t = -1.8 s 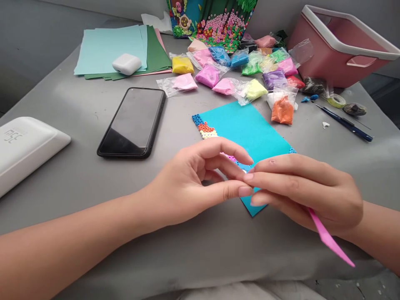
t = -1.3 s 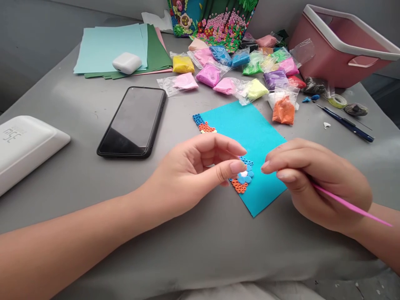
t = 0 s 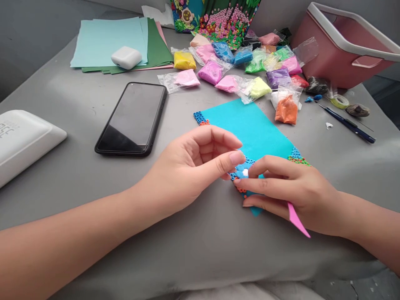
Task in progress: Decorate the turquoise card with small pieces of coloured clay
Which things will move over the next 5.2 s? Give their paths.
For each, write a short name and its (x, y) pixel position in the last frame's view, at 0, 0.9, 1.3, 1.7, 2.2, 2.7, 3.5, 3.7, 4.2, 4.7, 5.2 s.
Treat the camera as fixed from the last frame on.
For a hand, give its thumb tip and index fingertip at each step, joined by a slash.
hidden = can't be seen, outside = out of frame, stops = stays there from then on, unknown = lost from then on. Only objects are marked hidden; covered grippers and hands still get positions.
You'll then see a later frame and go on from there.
pink plastic sculpting tool: (291, 208) (295, 175) (305, 186) (300, 186) (302, 187) (333, 191) (296, 156) (302, 140) (303, 150) (304, 149) (329, 179)
left hand: (257, 160)/(241, 152) (247, 174)/(248, 170) (240, 168)/(242, 164) (242, 168)/(242, 165) (243, 172)/(242, 169) (255, 177)/(249, 168) (267, 175)/(247, 168) (264, 180)/(247, 169) (260, 177)/(249, 168) (257, 174)/(249, 167) (259, 178)/(250, 170)
right hand: (251, 195)/(240, 192) (263, 179)/(246, 171) (277, 180)/(270, 201) (265, 179)/(269, 202) (275, 174)/(269, 200) (266, 172)/(252, 171) (278, 118)/(266, 155) (274, 120)/(286, 156) (270, 141)/(271, 156) (270, 161)/(263, 146) (259, 175)/(258, 176)

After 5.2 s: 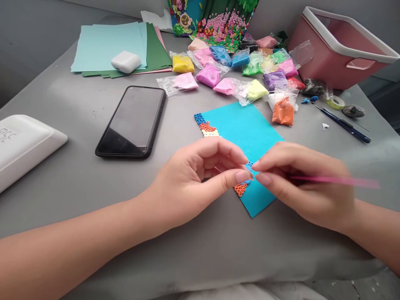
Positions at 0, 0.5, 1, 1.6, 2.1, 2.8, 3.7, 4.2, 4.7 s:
pink plastic sculpting tool: (322, 179) (325, 223) (311, 196) (306, 193) (312, 193) (286, 200) (305, 169) (304, 171) (302, 175)
small lump of orange clay: (251, 176) (248, 174) (245, 172) (245, 174) (240, 166) stops
left hand: (255, 178)/(247, 171) (260, 197)/(249, 175) (250, 162)/(248, 166) (244, 161)/(251, 167) (232, 171)/(243, 162) (226, 171)/(240, 161) (224, 173)/(239, 168) stops
right hand: (256, 176)/(254, 176) (262, 187)/(253, 198) (266, 174)/(253, 179) (257, 179)/(264, 191) (262, 182)/(263, 187) (259, 187)/(243, 187) (274, 154)/(273, 184) (271, 157)/(272, 188) (268, 166)/(270, 190)

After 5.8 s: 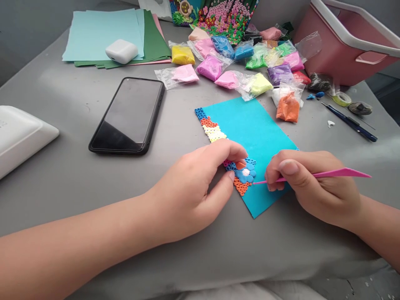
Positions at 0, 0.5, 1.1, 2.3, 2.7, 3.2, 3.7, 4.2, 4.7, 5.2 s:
pink plastic sculpting tool: (313, 176) (308, 182) (356, 177) (338, 194) (325, 195) (299, 201) (289, 187) (283, 170) (314, 169) (303, 172)
left hand: (229, 171)/(243, 166) (229, 173)/(244, 168) (239, 171)/(247, 165) (265, 158)/(248, 157) (267, 161)/(245, 162) (262, 160)/(243, 159) (263, 165)/(244, 160) (249, 173)/(249, 170) (244, 177)/(248, 182) (241, 177)/(247, 180)
right hand: (275, 164)/(275, 191) (269, 172)/(273, 195) (322, 154)/(286, 177) (269, 174)/(276, 185) (265, 180)/(262, 187) (260, 192)/(250, 196) (257, 188)/(251, 183) (247, 192)/(254, 170) (291, 156)/(279, 189) (271, 163)/(271, 190)

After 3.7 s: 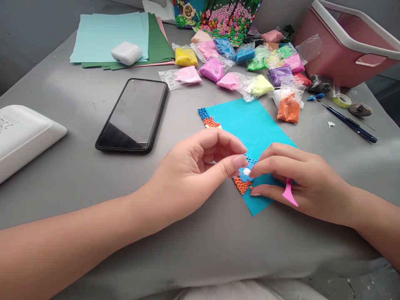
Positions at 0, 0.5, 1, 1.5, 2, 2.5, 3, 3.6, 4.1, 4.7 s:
pink plastic sculpting tool: (289, 185) (283, 169) (312, 167) (302, 171) (300, 180) (337, 202) (352, 229) (338, 199) (317, 202) (314, 203)
left hand: (263, 163)/(245, 158) (250, 171)/(250, 168) (244, 175)/(249, 180) (242, 175)/(248, 178) (242, 174)/(247, 180) (255, 173)/(251, 163) (265, 196)/(252, 169) (258, 164)/(255, 157) (265, 163)/(252, 160) (264, 158)/(246, 156)
right hand: (257, 186)/(251, 181) (248, 190)/(255, 169) (290, 154)/(279, 187) (271, 161)/(271, 188) (266, 171)/(269, 192) (270, 170)/(255, 170) (262, 186)/(253, 196) (273, 170)/(274, 182) (262, 185)/(258, 190) (260, 193)/(258, 196)

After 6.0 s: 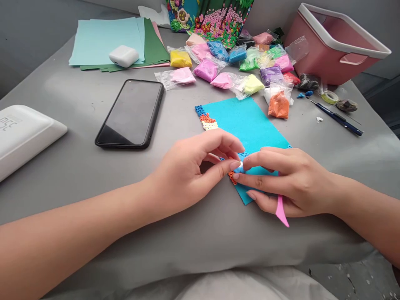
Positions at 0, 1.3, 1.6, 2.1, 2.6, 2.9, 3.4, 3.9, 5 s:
pink plastic sculpting tool: (280, 202) (290, 175) (305, 169) (306, 190) (292, 176) (294, 179) (320, 171) (307, 178) (278, 195)
left hand: (237, 162)/(241, 158) (234, 163)/(239, 166) (234, 163)/(238, 169) (251, 163)/(247, 147) (261, 159)/(243, 148) (258, 168)/(245, 145) (246, 146)/(246, 145) (249, 154)/(248, 148) (244, 133)/(242, 145)
right hand: (253, 190)/(237, 182) (252, 167)/(258, 188) (277, 152)/(263, 182) (248, 169)/(235, 165) (248, 163)/(240, 166) (249, 164)/(241, 171) (275, 141)/(270, 147) (257, 159)/(258, 166) (244, 187)/(240, 190)

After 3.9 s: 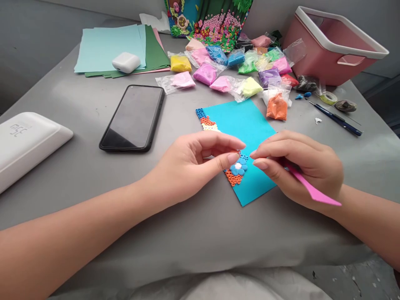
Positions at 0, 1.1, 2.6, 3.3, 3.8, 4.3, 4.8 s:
pink plastic sculpting tool: (301, 179) (275, 196) (290, 167) (282, 175) (290, 152) (303, 194) (318, 183)
left hand: (246, 156)/(246, 150) (241, 137)/(239, 148) (240, 143)/(242, 148) (236, 136)/(236, 152) (237, 159)/(237, 173) (254, 176)/(245, 146) (251, 158)/(252, 153)
right hand: (254, 161)/(255, 168) (242, 188)/(239, 191) (264, 156)/(262, 186) (247, 166)/(259, 190) (281, 121)/(269, 168) (247, 174)/(238, 170) (259, 158)/(253, 161)

